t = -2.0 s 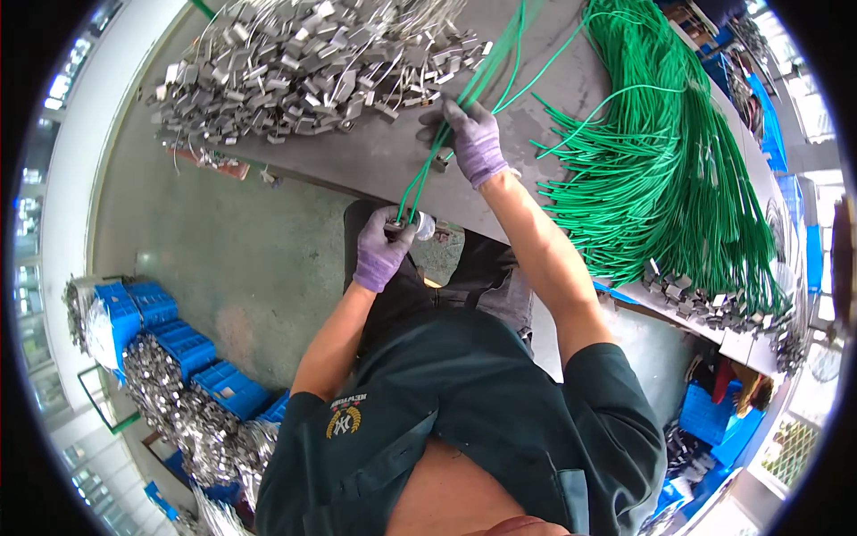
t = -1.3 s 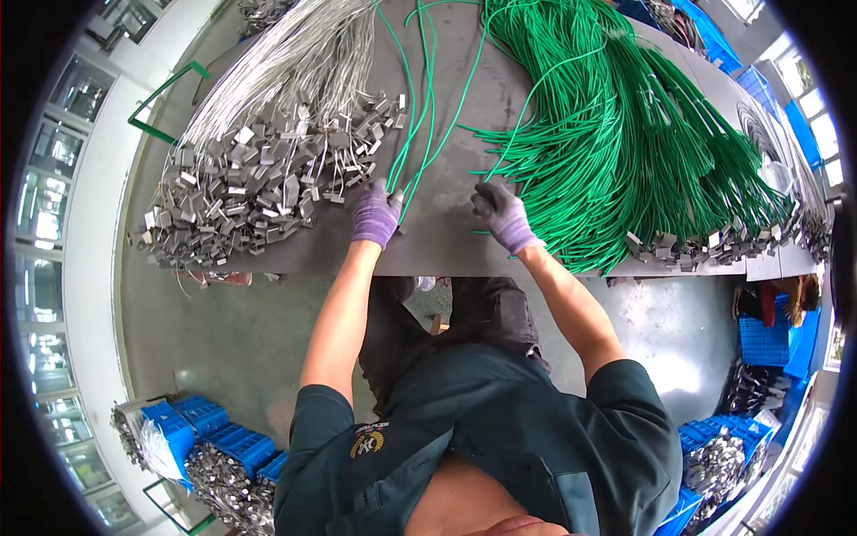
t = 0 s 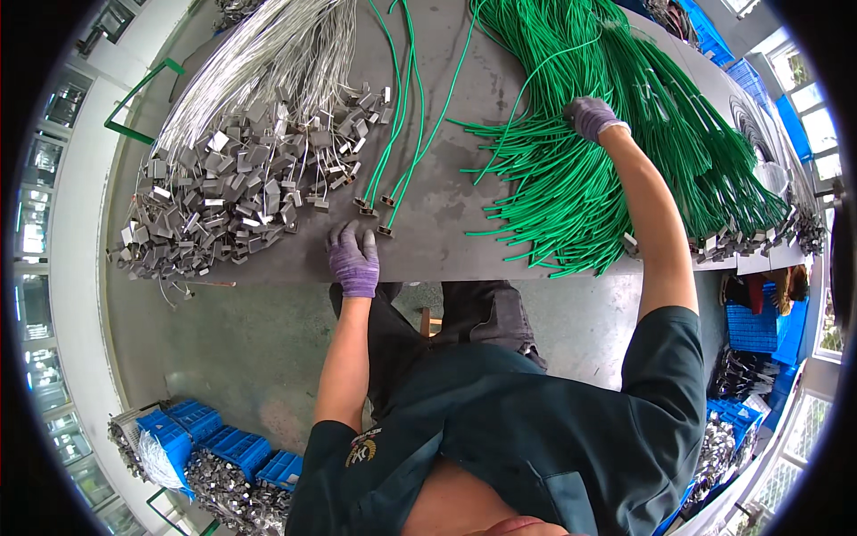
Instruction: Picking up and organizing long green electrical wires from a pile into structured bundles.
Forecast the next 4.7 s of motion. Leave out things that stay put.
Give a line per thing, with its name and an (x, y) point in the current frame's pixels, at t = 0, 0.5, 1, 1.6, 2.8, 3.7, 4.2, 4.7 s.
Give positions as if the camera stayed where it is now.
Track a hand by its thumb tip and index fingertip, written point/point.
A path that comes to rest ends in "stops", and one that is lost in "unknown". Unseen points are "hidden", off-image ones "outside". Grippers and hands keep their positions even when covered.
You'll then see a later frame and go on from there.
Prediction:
pair of long green wire sleeves: hidden (581, 110) (542, 151) (512, 159) (521, 156) (529, 165) (529, 160) (533, 155)
pair of bare silver wires with metal end clips: hidden hidden hidden hidden (321, 110) (313, 246) (323, 260) (308, 163)
left hand: (370, 233)/(354, 222) (370, 232)/(354, 223) (430, 237)/(422, 219) (416, 225)/(423, 232) (324, 177)/(312, 158) (331, 360)/(325, 361) (342, 371)/(342, 369) (314, 208)/(310, 209)
right hand: (575, 117)/(571, 117) (526, 132)/(518, 127) (445, 233)/(440, 226) (451, 203)/(451, 207) (440, 203)/(440, 193) stops

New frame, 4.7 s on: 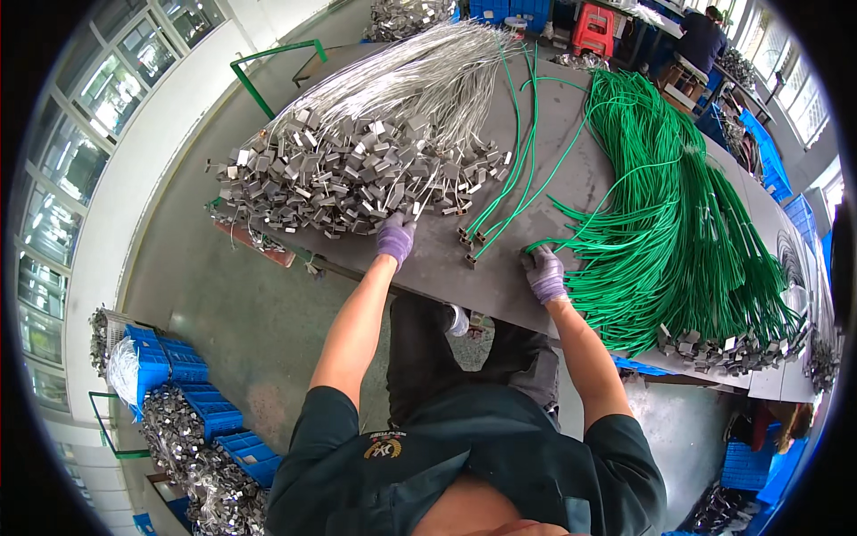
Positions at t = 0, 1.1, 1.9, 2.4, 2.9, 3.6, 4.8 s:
pair of long green wire sleeves: (605, 244) (550, 215) (538, 202) (538, 204) (537, 204) (538, 175) (492, 149)
pair of bare silver wires with metal end clips: (426, 185) (402, 333) (397, 340) (396, 339) (394, 336) (403, 327) (380, 345)
left hand: (416, 223)/(410, 223) (351, 430)/(352, 436) (338, 428)/(337, 430) (334, 424)/(334, 428) (336, 423)/(335, 425) (355, 404)/(357, 406) (369, 366)/(373, 368)
right hand: (525, 257)/(528, 252) (447, 243)/(447, 248) (453, 228)/(451, 232) (449, 233)/(448, 235) (450, 233)/(448, 234) (444, 246)/(445, 252) (409, 284)/(414, 290)

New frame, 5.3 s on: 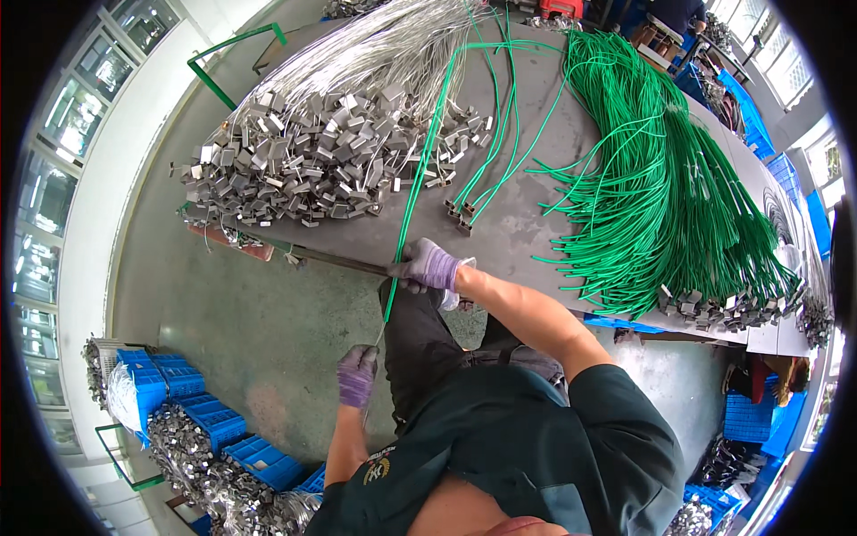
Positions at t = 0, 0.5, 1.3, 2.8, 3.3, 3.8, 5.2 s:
pair of long green wire sleeves: (439, 107) (467, 61) (475, 83) (467, 127) (448, 167) (466, 175) (482, 173)
pair of bare silver wires with metal end clips: (380, 335) (405, 292) (404, 286) (413, 303) (417, 338) (410, 305) hidden
left hand: (372, 349)/(373, 351) (373, 345)/(375, 345) (394, 339)/(400, 335) (396, 326)/(394, 313) (389, 273)/(388, 262) (383, 282)/(386, 271) (388, 302)/(380, 297)
right hand: (390, 271)/(399, 274) (437, 189)/(443, 191) (438, 190)/(446, 197) (416, 234)/(417, 239) (411, 255)/(411, 258) (445, 211)/(441, 214) (462, 191)/(450, 191)

